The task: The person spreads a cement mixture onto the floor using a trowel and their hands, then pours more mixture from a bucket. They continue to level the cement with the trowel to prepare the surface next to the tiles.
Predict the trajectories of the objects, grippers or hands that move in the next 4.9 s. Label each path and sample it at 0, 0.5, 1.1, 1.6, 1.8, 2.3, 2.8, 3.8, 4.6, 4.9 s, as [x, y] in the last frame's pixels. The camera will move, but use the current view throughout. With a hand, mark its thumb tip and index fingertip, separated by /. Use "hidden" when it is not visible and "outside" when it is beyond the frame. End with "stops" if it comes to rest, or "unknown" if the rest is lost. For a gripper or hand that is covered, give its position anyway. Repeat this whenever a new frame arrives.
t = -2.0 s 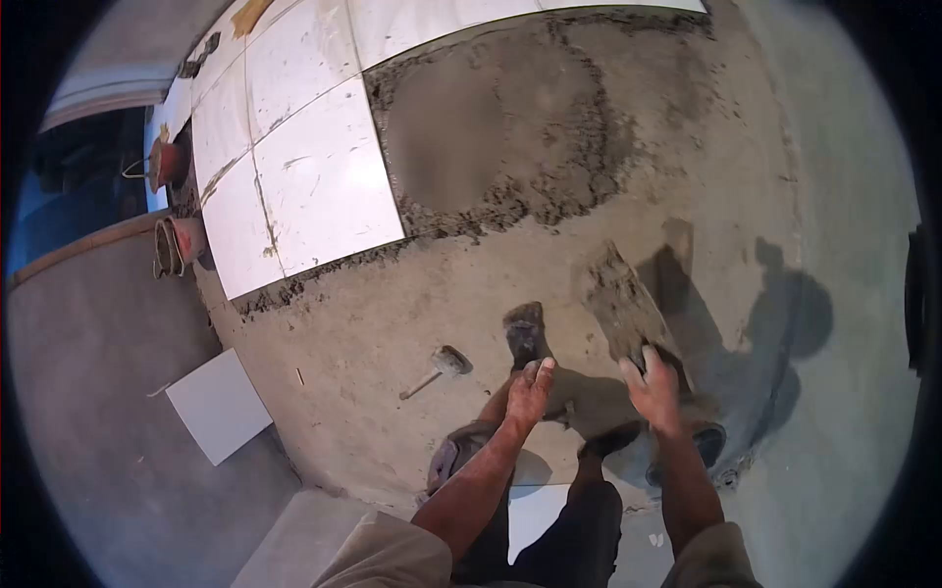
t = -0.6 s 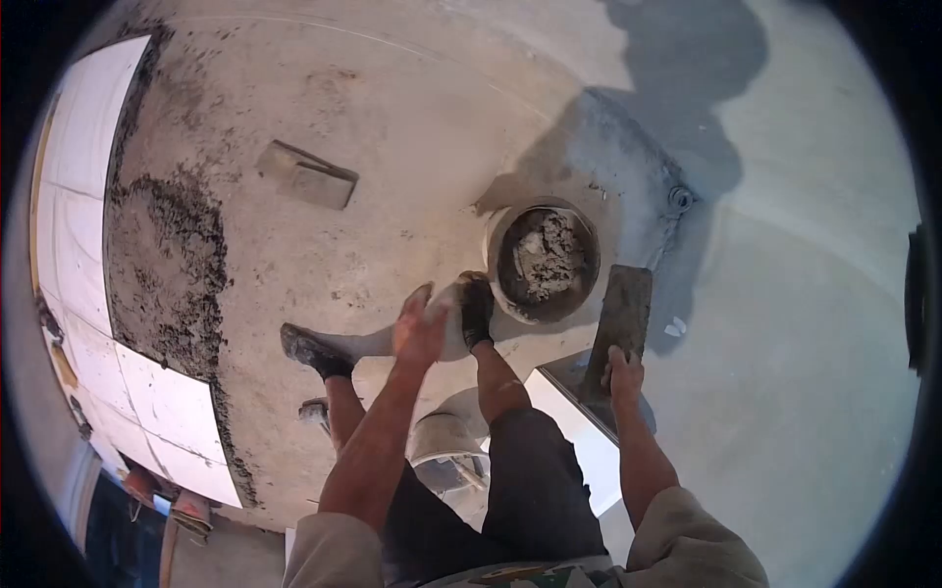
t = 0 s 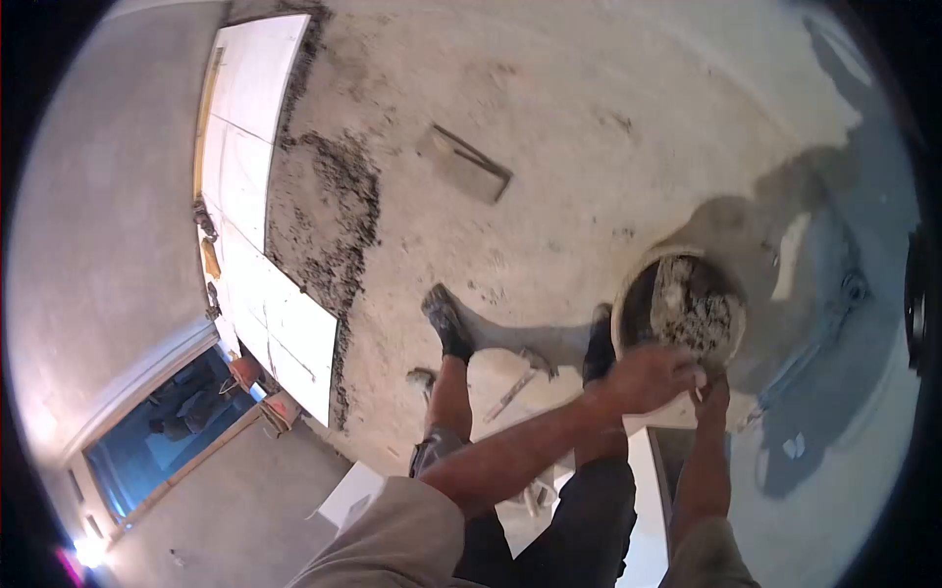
cement-coated orange bucket: [681, 313] [586, 318] [219, 449] [178, 437] [179, 412] [38, 283] hidden hidden hidden [58, 163]
left hand: [699, 378]/[687, 368] [554, 403]/[553, 410] [147, 500]/[182, 502] [97, 472]/[125, 480] [83, 442]/[113, 455] unknown
right hand: [722, 365]/[711, 363] [688, 359]/[690, 366] [224, 439]/[253, 429] [135, 375]/[157, 366] [145, 324]/[172, 320] unknown

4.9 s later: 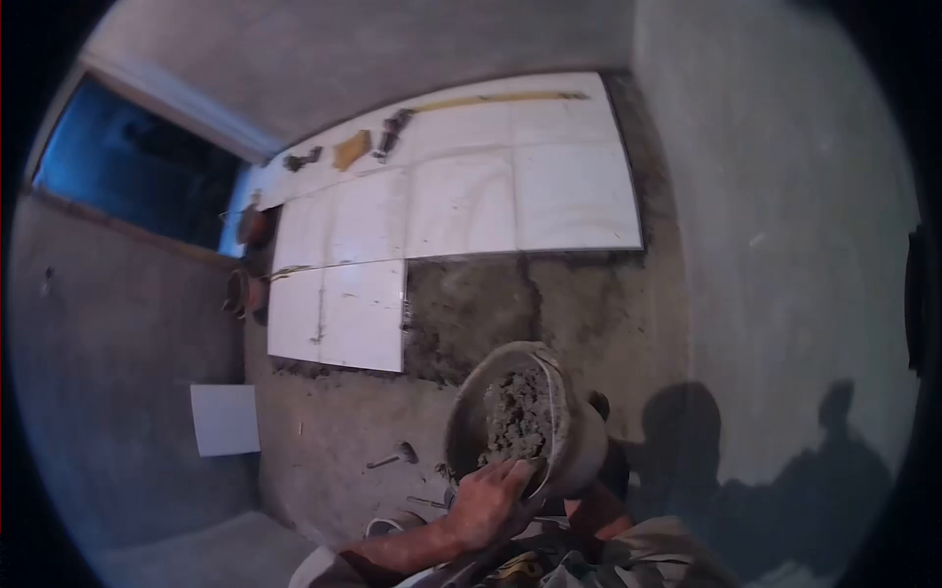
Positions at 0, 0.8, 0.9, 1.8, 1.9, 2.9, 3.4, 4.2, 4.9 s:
cement-coated orange bucket: [524, 425] [608, 354] [598, 350] [612, 344] [606, 347] [565, 320] [501, 349] [430, 380] [369, 321]
left hand: [541, 495]/[534, 471] [541, 338]/[544, 343] [536, 339]/[539, 344] [553, 329]/[555, 333] [544, 334]/[547, 339] [491, 344]/[498, 349] [426, 418]/[420, 395] [295, 518]/[284, 511] [215, 447]/[222, 447]
right hand: [691, 371]/[658, 360] [628, 347]/[642, 339] [606, 324]/[623, 325] [635, 315]/[648, 315] [627, 317]/[641, 317] [551, 272]/[559, 266] [549, 368]/[546, 369] [362, 410]/[371, 394] [283, 345]/[294, 339]

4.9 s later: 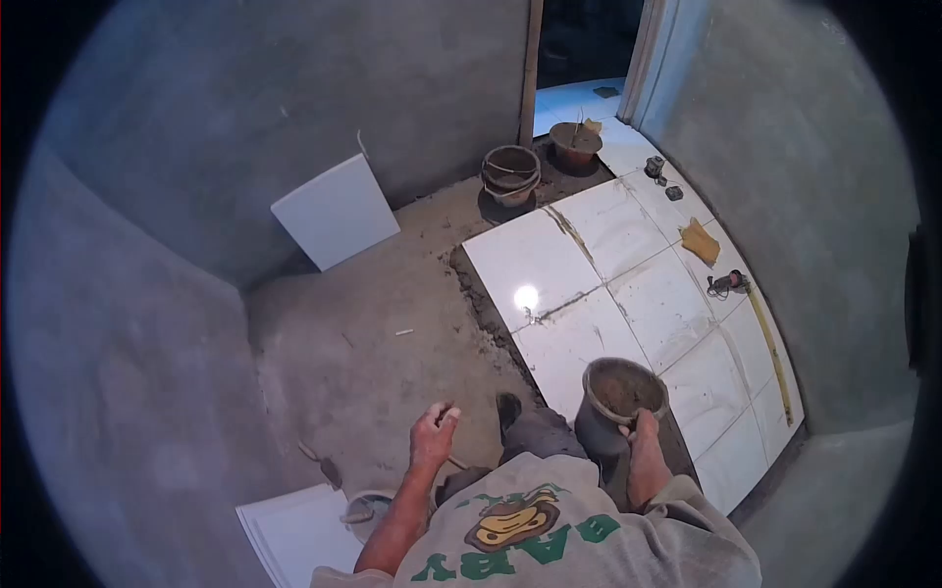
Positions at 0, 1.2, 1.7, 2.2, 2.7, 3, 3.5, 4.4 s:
cement-coated orange bucket: [620, 404] [509, 174] stops
left hand: [454, 413]/[447, 405] [421, 174]/[419, 180] [519, 206]/[522, 213] [559, 472]/[558, 471] [585, 538]/[587, 533] [623, 574]/[617, 567] [587, 580]/[584, 571] outside
right hand: [636, 410]/[636, 408] [466, 261]/[475, 273] [532, 346]/[532, 360] [398, 523]/[396, 520] [421, 532]/[421, 534] [462, 582]/[452, 576] [436, 583]/[427, 578] outside

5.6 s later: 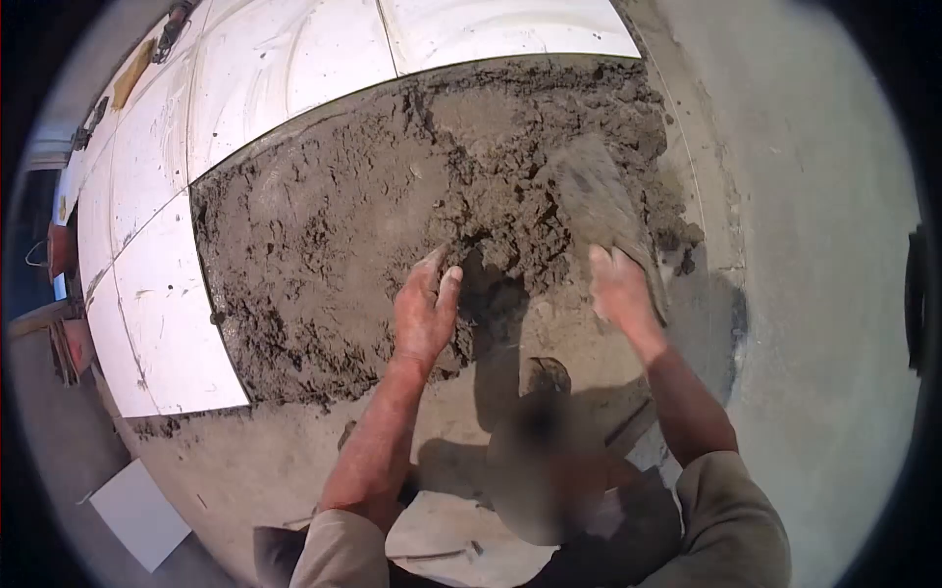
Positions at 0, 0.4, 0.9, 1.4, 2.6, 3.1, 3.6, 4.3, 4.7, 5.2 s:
rectangular steel trowel: [609, 228] [537, 226] [533, 226] [666, 273] [600, 130] [578, 104] [567, 135] [444, 211] [487, 234] [685, 267]
left hand: [457, 274]/[439, 252] [435, 270]/[420, 246] [385, 241]/[379, 224] [400, 243]/[397, 226] [386, 279]/[373, 263] [433, 275]/[418, 259] [437, 282]/[428, 266] [424, 304]/[417, 287] [412, 272]/[412, 253] [432, 254]/[429, 239]
right hand: [590, 252]/[594, 271] [510, 259]/[535, 255] [510, 262]/[536, 253] [654, 282]/[658, 281] [575, 145]/[592, 154] [548, 136]/[573, 132] [547, 136]/[569, 146] [433, 163]/[436, 188] [475, 203]/[485, 231] [680, 261]/[679, 274]

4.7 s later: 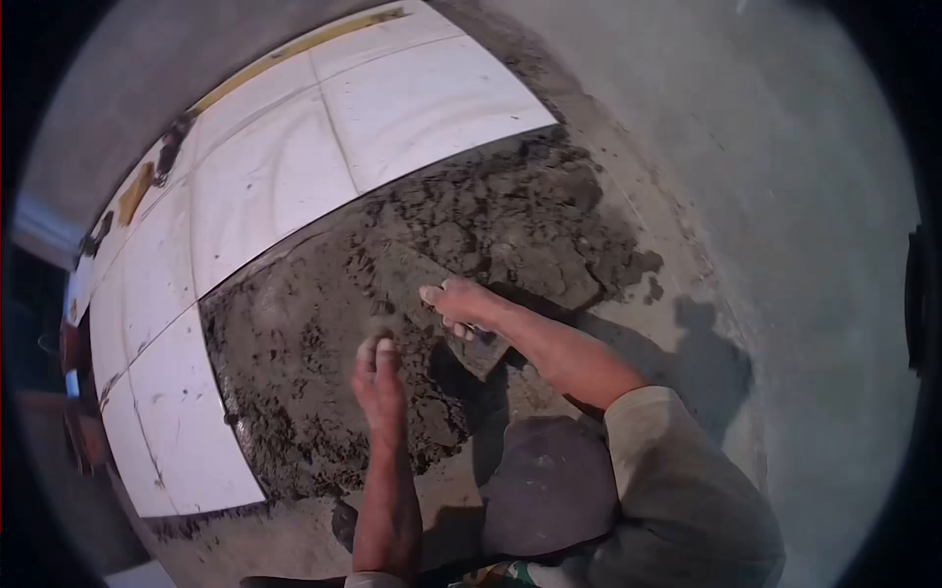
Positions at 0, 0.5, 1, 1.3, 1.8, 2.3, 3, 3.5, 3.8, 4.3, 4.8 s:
rectangular steel trowel: [446, 306] [647, 289] [648, 301] [558, 343] [296, 386] [244, 316] [221, 366] [220, 366] [231, 359] [218, 361] [262, 345]
left hand: [386, 344]/[386, 331] [402, 328]/[400, 320] [291, 311]/[284, 290] [241, 420]/[234, 403] [202, 448]/[200, 439] [209, 430]/[205, 421] [241, 436]/[224, 415] [222, 438]/[215, 426] [213, 449]/[206, 437] [215, 458]/[209, 446] [217, 455]/[212, 444]
right hand: [432, 282]/[447, 306] [638, 285]/[644, 299] [647, 277]/[648, 294] [538, 309]/[547, 323] [267, 379]/[291, 384] [244, 344]/[256, 329] [209, 356]/[223, 367] [206, 350]/[222, 362] [215, 351]/[234, 360] [203, 353]/[221, 360] [241, 329]/[259, 340]

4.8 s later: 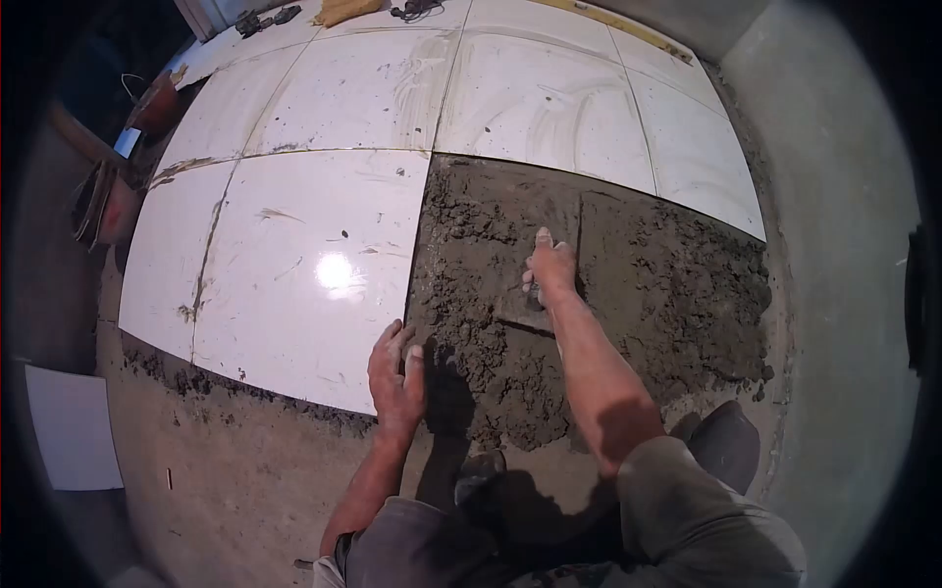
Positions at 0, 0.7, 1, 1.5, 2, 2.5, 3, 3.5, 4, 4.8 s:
rectangular steel trowel: [542, 259] [484, 239] [531, 252] [606, 268] [614, 258] [568, 251] [519, 244] [482, 235] [477, 274] [508, 191]
left hand: [415, 349]/[407, 329] [426, 342]/[416, 322] [441, 346]/[432, 325] [448, 353]/[440, 333] [455, 354]/[449, 334] [443, 364]/[437, 344] [428, 372]/[423, 353] [422, 374]/[416, 355] [422, 365]/[416, 346] [411, 374]/[404, 355]
right hand: [535, 228]/[533, 250] [469, 219]/[481, 237] [525, 228]/[528, 247] [607, 249]/[604, 265] [626, 235]/[614, 253] [576, 227]/[567, 246] [525, 218]/[517, 240] [483, 210]/[479, 234] [472, 249]/[479, 275] [508, 176]/[527, 174]

